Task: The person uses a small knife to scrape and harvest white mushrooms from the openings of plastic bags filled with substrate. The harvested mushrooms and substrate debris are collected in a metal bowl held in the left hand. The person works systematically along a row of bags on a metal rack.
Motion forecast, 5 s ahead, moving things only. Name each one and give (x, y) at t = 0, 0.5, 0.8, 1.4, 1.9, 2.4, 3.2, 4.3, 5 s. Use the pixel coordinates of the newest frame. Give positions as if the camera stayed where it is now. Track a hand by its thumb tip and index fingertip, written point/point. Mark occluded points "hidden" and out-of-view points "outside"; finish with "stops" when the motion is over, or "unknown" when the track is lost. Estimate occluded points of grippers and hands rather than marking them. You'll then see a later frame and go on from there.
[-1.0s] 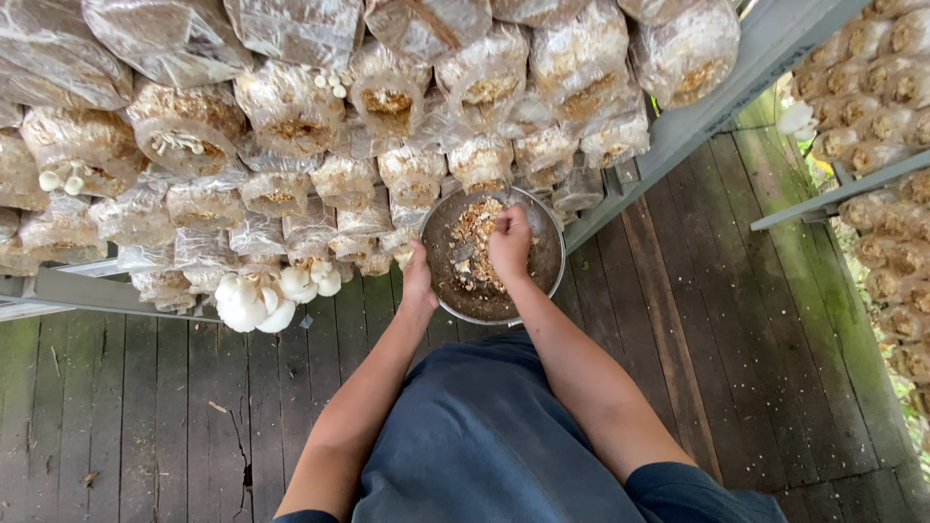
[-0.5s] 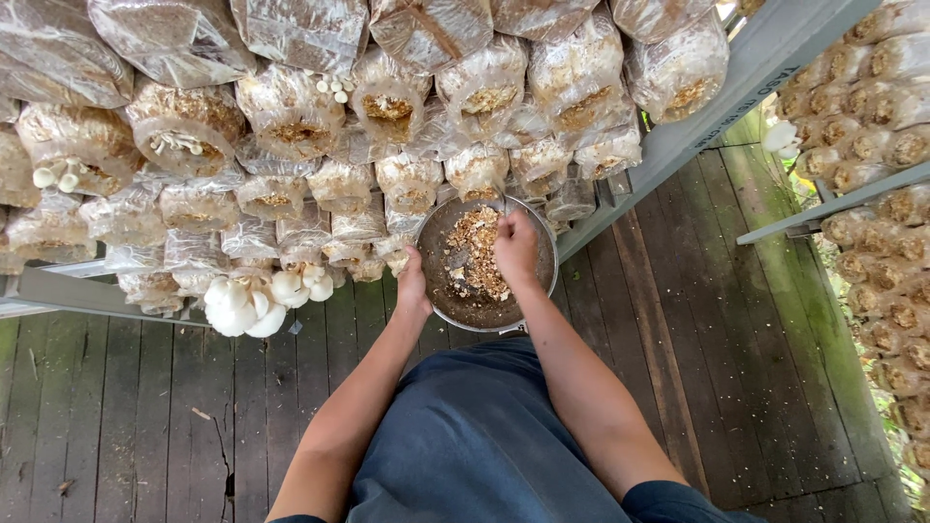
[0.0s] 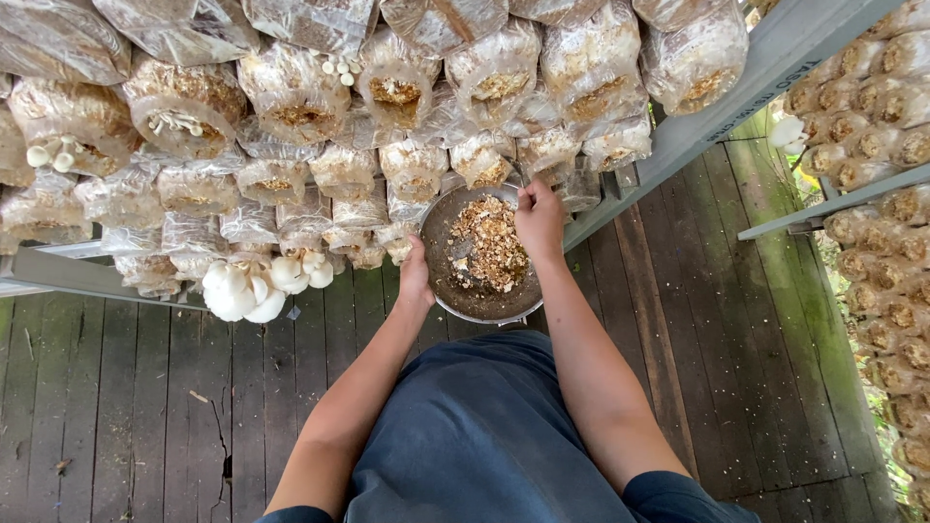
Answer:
small spoon-like metal scraper: (516, 174) (507, 166) (498, 199) (504, 166) (511, 164) (515, 184) (512, 155) (505, 178) (494, 178)
right hand: (521, 195)/(520, 203) (517, 185)/(517, 193) (505, 213)/(508, 222) (517, 183)/(521, 191) (526, 179)/(532, 187) (526, 201)/(529, 211) (524, 177)/(528, 184) (515, 202)/(512, 209) (505, 199)/(499, 209)

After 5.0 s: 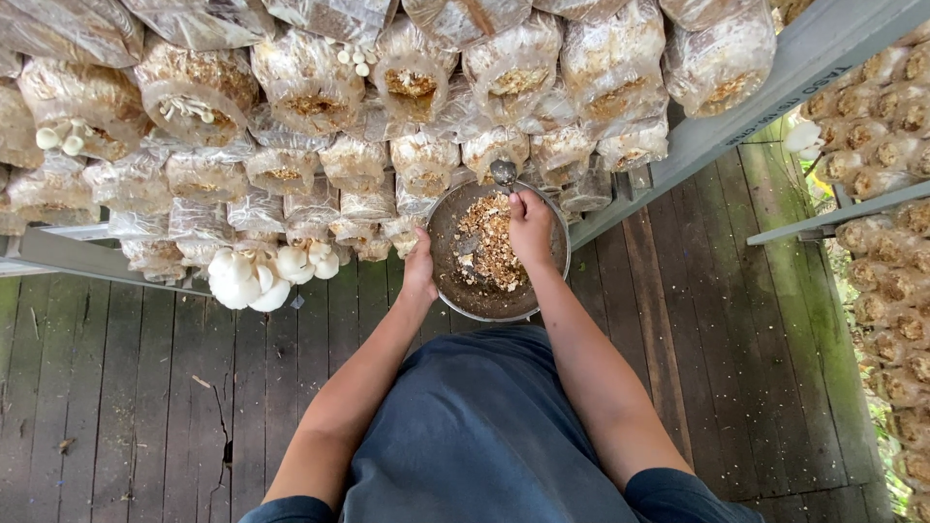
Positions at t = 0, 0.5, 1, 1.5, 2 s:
small spoon-like metal scraper: (504, 174) (516, 183) (514, 183) (521, 192) (524, 187)
right hand: (515, 196)/(508, 206) (519, 206)/(512, 208) (512, 206)/(504, 217) (519, 214)/(506, 229) (520, 203)/(513, 218)

